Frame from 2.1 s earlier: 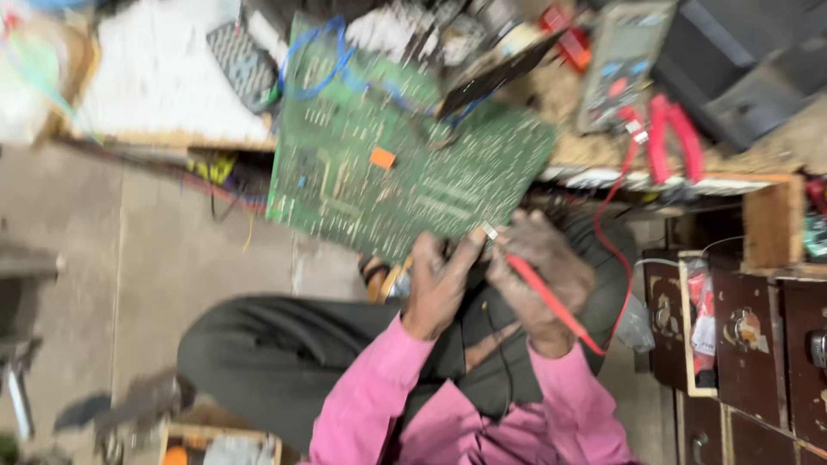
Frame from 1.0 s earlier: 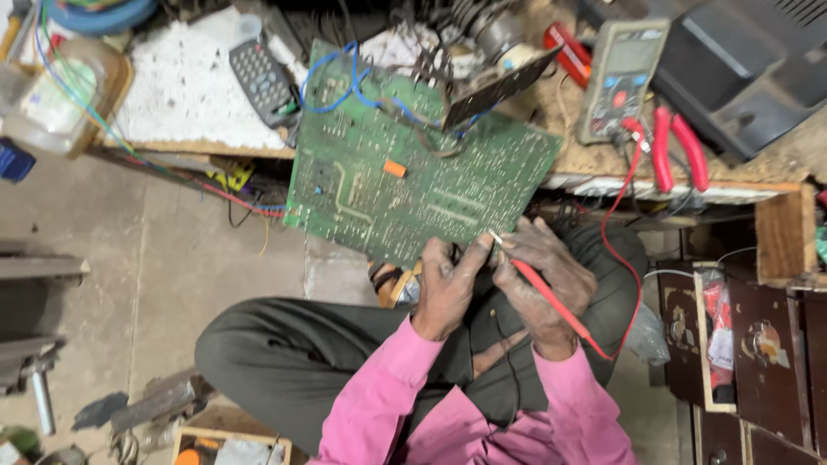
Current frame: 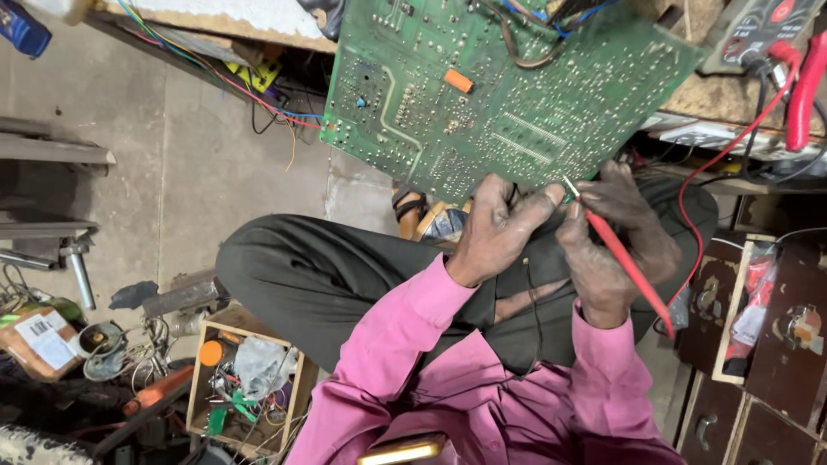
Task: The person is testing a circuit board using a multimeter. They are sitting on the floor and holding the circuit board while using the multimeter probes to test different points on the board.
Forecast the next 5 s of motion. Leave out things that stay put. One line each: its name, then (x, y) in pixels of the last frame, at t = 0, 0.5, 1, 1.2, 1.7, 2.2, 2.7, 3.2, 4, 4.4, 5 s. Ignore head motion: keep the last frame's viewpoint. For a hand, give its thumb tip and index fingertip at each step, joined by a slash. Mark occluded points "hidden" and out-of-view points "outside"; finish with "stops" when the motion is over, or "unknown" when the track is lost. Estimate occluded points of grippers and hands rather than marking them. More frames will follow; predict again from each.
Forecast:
left hand: (550, 194)/(558, 180) (540, 200)/(550, 189) (540, 200)/(550, 188) (544, 199)/(554, 191) (534, 195)/(535, 190) (537, 189)/(535, 189) (535, 189)/(538, 190) (550, 192)/(547, 191) (548, 194)/(554, 192) (549, 194)/(553, 190) (548, 192)/(549, 187)

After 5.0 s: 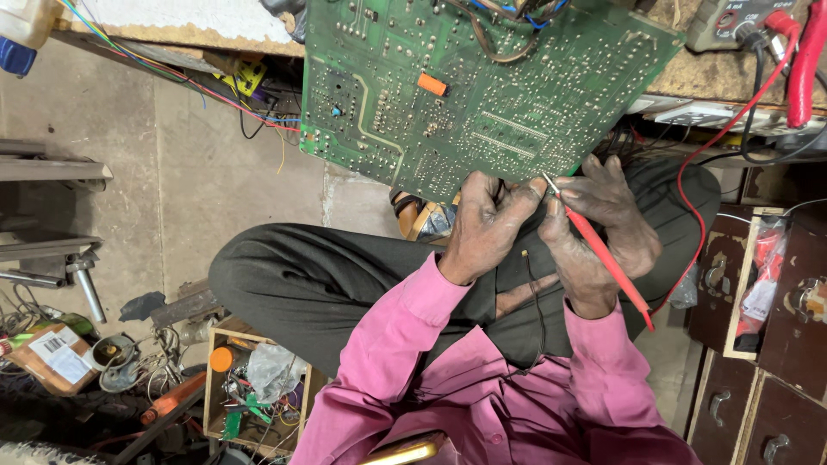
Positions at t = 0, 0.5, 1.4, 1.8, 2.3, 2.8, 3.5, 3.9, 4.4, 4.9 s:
green circuit board: (460, 89) (455, 90) (459, 92) (454, 94) (460, 84) (460, 28) (446, 30) (451, 34) (453, 30) (488, 10)
red multimeter probe: (603, 252) (599, 252) (605, 258) (600, 255) (603, 248) (607, 206) (598, 197) (618, 161) (621, 163) (676, 138)
left hand: (535, 189)/(537, 183) (524, 180)/(508, 187) (539, 187)/(541, 190) (525, 181)/(517, 187) (530, 179)/(528, 177) (525, 140)/(528, 140) (525, 133)/(521, 139) (551, 133)/(549, 131) (423, 169)/(413, 155) (474, 153)/(467, 147)
right hand: (551, 193)/(572, 195) (554, 190)/(572, 188) (554, 193)/(569, 194) (555, 189)/(573, 193) (558, 186)/(578, 188) (558, 155)/(577, 151) (541, 158)/(589, 127) (551, 119)/(606, 87) (548, 123)/(611, 89) (605, 85)/(669, 58)

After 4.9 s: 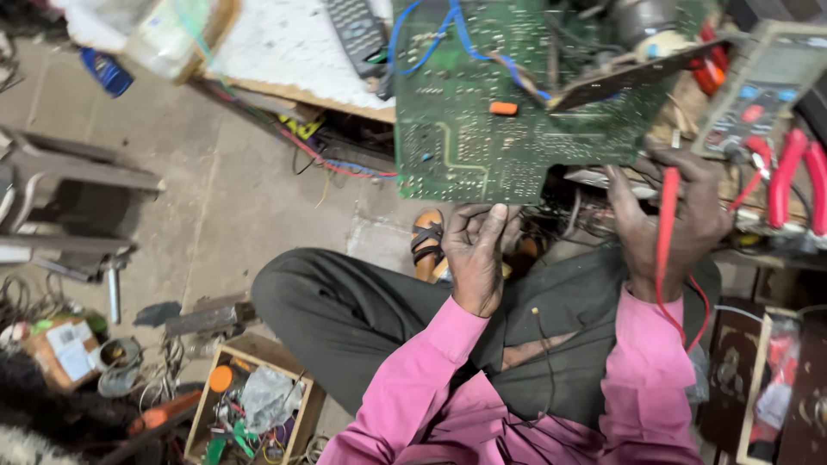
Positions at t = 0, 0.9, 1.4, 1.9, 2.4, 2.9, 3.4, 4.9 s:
green circuit board: (521, 103) (516, 122) (526, 116) stops
red multimeter probe: (667, 220) outside outside outside (715, 260) (763, 180) (763, 163) (648, 224)
black multimeter probe: hidden hidden hidden hidden (598, 213) (543, 234) (515, 216) (584, 221)
left hand: (496, 211)/(490, 206) (493, 214)/(487, 202) (516, 246)/(513, 235) (553, 256)/(542, 229) (566, 211)/(561, 189) (550, 239)/(560, 229) (539, 228)/(534, 221) (610, 190)/(604, 181)
right hand: (610, 170)/(661, 156) outside unknown

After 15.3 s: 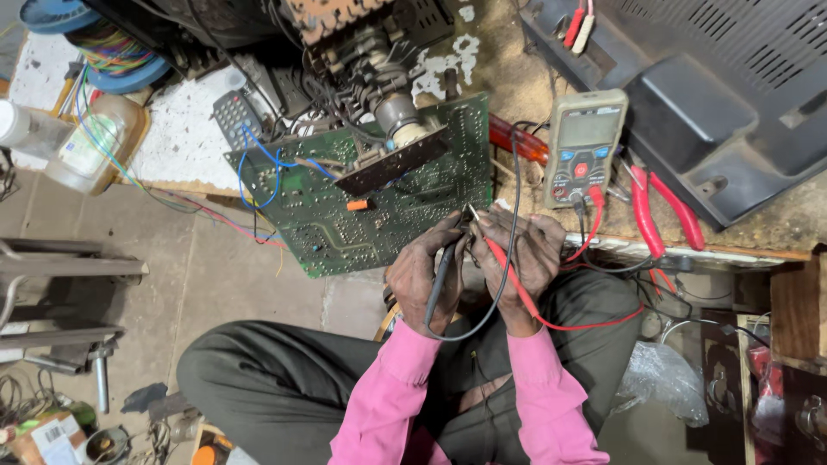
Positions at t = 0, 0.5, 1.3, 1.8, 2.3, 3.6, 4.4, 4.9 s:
green circuit board: (373, 189) (373, 189) (373, 189) (373, 194) (351, 218) (344, 219) stops
red multimeter probe: (508, 269) (552, 329) (579, 363) (573, 339) (574, 342) (568, 338) stops
black multimeter probe: (441, 275) (507, 329) (543, 349) (539, 324) stops
left hand: (465, 233)/(452, 232) (483, 318)/(478, 303) (475, 343)/(467, 313) (421, 263)/(438, 264) (375, 319)/(393, 323) (368, 325)/(387, 325) stops
right hand: (481, 223)/(487, 218) (504, 311)/(513, 304) (549, 335)/(537, 338) (535, 303)/(530, 312) (535, 307)/(534, 317) (528, 305)/(527, 316) stops

